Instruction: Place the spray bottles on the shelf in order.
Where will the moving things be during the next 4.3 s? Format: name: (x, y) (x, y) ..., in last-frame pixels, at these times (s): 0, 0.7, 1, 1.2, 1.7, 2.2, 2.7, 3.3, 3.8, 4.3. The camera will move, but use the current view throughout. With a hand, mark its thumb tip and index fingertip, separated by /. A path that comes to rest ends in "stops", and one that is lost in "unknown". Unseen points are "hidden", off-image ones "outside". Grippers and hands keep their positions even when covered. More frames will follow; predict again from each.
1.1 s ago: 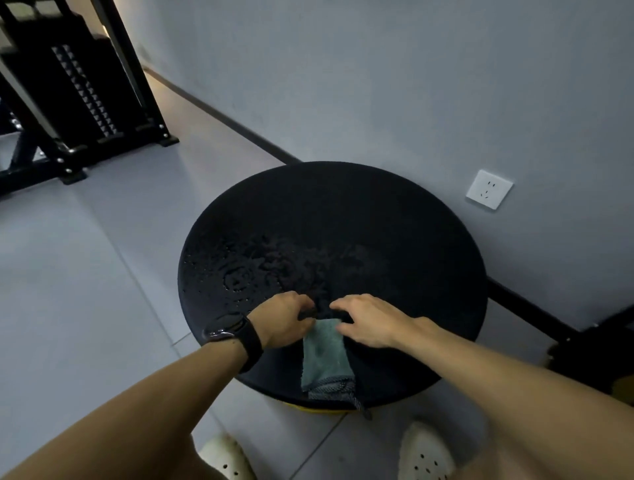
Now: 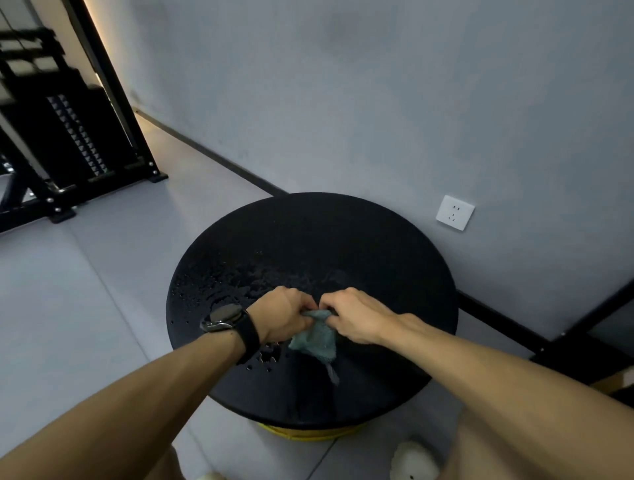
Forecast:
folded green cloth: (316, 338) (397, 198) (545, 137) outside hidden hidden hidden hidden hidden outside
left hand: (310, 317)/(315, 317) (386, 153)/(391, 148) (510, 71)/(494, 72) outside/(617, 36) outside unknown
right hand: (330, 314)/(323, 316) (414, 156)/(407, 153) (568, 59)/(541, 66) outside unknown

